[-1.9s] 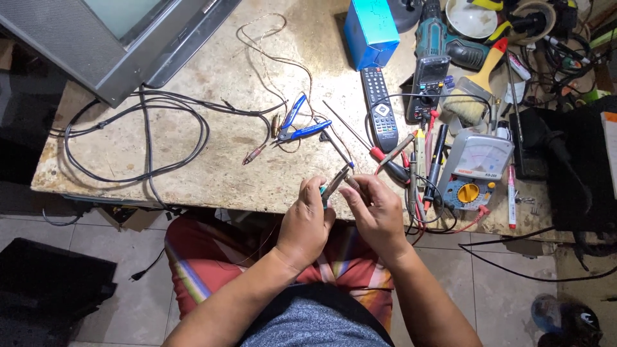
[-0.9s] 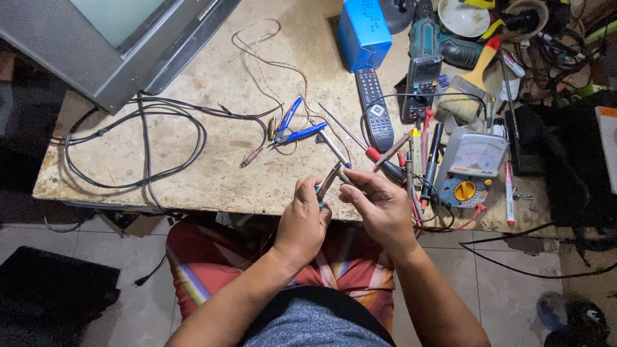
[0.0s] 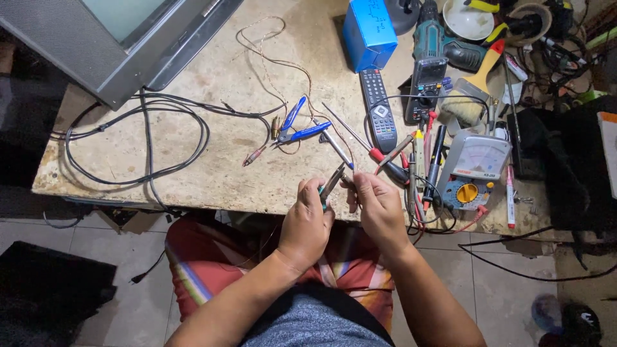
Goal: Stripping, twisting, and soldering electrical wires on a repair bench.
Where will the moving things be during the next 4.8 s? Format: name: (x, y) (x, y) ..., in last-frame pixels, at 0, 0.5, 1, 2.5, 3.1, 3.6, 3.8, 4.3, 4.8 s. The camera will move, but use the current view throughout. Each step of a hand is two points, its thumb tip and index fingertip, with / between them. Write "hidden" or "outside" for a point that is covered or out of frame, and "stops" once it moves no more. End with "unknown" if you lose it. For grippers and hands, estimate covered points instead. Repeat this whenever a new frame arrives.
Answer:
right hand: (359, 171)/(341, 189) (348, 181)/(352, 176) (352, 174)/(350, 175) (346, 182)/(350, 171) (342, 175)/(347, 170) (340, 180)/(345, 176) (343, 178)/(345, 169) (347, 178)/(348, 161) (355, 167)/(344, 188)

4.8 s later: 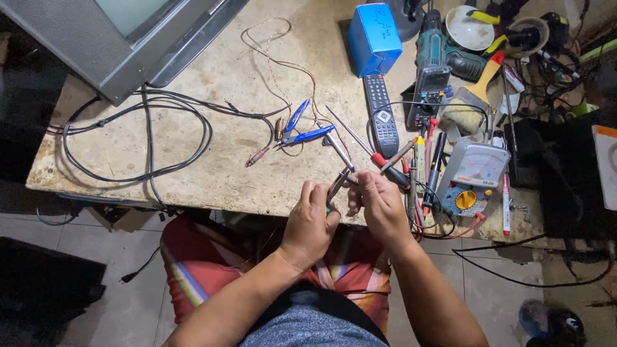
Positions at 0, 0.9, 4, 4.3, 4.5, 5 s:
teal-handled needle-nose pliers: (333, 192) (335, 193) (208, 152) stops
thin twisted wire with gold RCA plugs: (292, 67) (296, 66) hidden (348, 74) (336, 226) (339, 271)

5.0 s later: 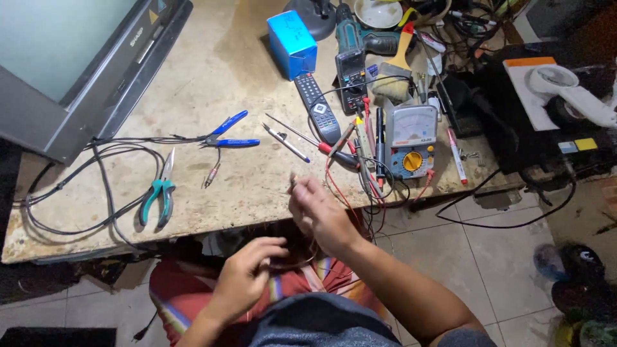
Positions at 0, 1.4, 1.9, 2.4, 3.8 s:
thin twisted wire with gold RCA plugs: (301, 258) (312, 261) (326, 263) (354, 260) (374, 291)
gray multimeter probe with black tip and lead: (363, 172) (363, 172) hidden hidden (428, 249)
left hand: (272, 262)/(286, 251) (267, 220)/(281, 222) (298, 201)/(310, 210) (355, 213)/(347, 213) (423, 247)/(422, 264)
right hand: (296, 191)/(294, 199) (366, 187)/(376, 178) (537, 173)/(542, 170) unknown

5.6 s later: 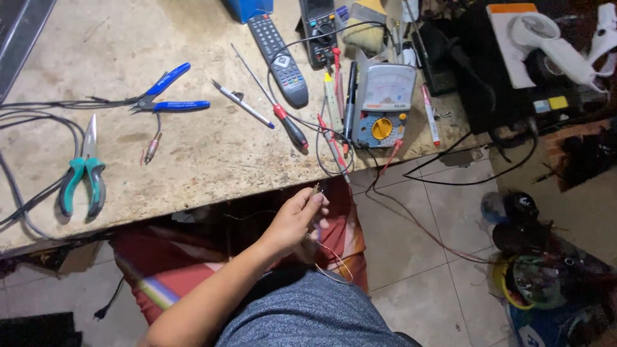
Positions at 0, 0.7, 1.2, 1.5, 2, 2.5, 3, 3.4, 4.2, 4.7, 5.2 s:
thin twisted wire with gold RCA plugs: (333, 258) (262, 271) (258, 262) (261, 262) (254, 263) (259, 263) (256, 263) (251, 254) stops
gray multimeter probe with red tip and lead: hidden (295, 211) (324, 192) (297, 202) (266, 197) (259, 207) (262, 206) (260, 221) (253, 214) stops
gray multimeter probe with black tip and lead: hidden (272, 220) (268, 228) (268, 223) (266, 223) (271, 227) (266, 230) (249, 218) (248, 217) (254, 213) (244, 214)
left hand: (318, 195)/(326, 204) (257, 206)/(256, 193) (242, 206)/(247, 199) (240, 205)/(247, 199) (235, 205)/(246, 201) (236, 206)/(245, 203) (231, 210)/(240, 204) (236, 206)/(244, 203) stops
right hand: (575, 241)/(557, 241) (290, 229)/(286, 223) (329, 195)/(318, 180) (274, 208)/(276, 191) (246, 199)/(241, 190) (239, 210)/(236, 202) (243, 210)/(237, 202) (243, 220)/(239, 211) (238, 209)/(231, 192) (235, 209)/(228, 201) (235, 208)/(229, 199)

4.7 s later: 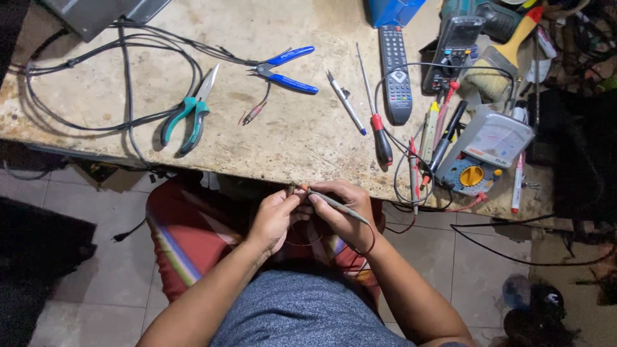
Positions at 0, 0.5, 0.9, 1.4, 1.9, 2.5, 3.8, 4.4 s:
thin twisted wire with gold RCA plugs: (301, 243) (300, 244) (295, 249) (162, 253) (71, 213) outside hidden (89, 64)
gray multimeter probe with red tip and lead: (335, 204) (331, 206) (357, 231) (377, 172) (395, 116) stops
left hand: (303, 192)/(309, 193) (302, 192)/(307, 194) (284, 194)/(293, 192) (126, 236)/(132, 227) (92, 270)/(103, 284) outside/(6, 161) (118, 86)/(118, 75) (100, 61)/(104, 68)
right hand: (313, 197)/(309, 186) (316, 197)/(313, 186) (321, 223)/(320, 209) (344, 99)/(348, 65) outside (67, 137)/(52, 83) (53, 125)/(41, 85) (37, 123)/(31, 90)

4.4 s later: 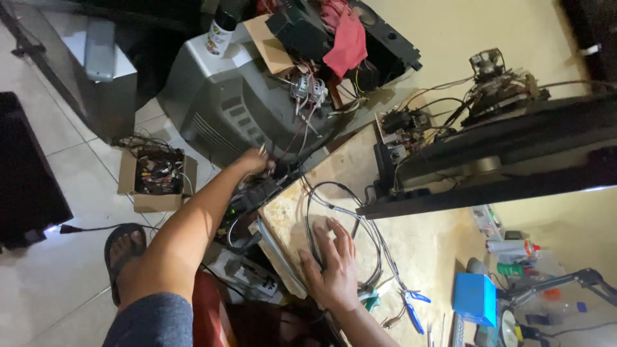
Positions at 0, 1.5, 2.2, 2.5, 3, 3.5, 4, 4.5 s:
thin twisted wire with gold RCA plugs: (263, 154) (441, 287) hidden hidden hidden hidden hidden hidden
black cable with red and black RCA plugs: (276, 170) outside (446, 318) (447, 321) (455, 325) (455, 331) (447, 337) (444, 335)
left hand: (274, 162)/(267, 162) (415, 313)/(409, 302) (420, 308)/(430, 299) (442, 307)/(434, 307) (455, 324)/(445, 311) (458, 328)/(454, 322) (452, 330)/(447, 320) (441, 327)/(434, 316)
right hand: (305, 254)/(315, 228) outside (447, 328)/(450, 315) (444, 329)/(451, 319) (455, 339)/(465, 340) (453, 344)/(455, 335) outside/(449, 342) outside/(445, 343)

